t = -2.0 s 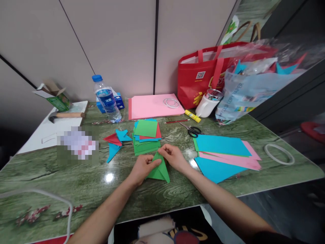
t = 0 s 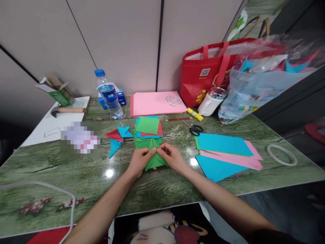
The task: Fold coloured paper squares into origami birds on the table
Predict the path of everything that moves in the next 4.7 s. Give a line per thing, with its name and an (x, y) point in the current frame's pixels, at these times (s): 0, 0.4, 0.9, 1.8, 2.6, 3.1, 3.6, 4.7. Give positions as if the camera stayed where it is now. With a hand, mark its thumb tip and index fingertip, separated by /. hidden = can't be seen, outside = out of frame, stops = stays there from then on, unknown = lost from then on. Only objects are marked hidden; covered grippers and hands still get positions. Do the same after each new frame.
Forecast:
partly folded green origami paper: (155, 159) (159, 160) (161, 163) (162, 169) (161, 167) (162, 167) (163, 166) (154, 156)
left hand: (158, 148)/(152, 158) (160, 152)/(153, 158) (163, 156)/(154, 162) (166, 162)/(154, 164) (165, 159)/(154, 164) (164, 154)/(157, 166) (166, 157)/(155, 166) (156, 149)/(154, 152)

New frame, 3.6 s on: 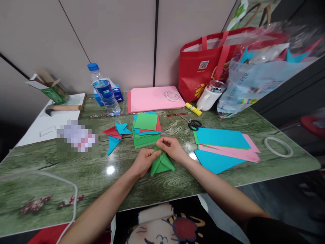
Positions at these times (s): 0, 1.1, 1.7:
partly folded green origami paper: (161, 162) (152, 152) (151, 148)
left hand: (164, 153)/(154, 162) (154, 145)/(153, 148) (152, 143)/(152, 144)
right hand: (155, 145)/(157, 147) (157, 146)/(157, 146) (162, 147)/(158, 141)

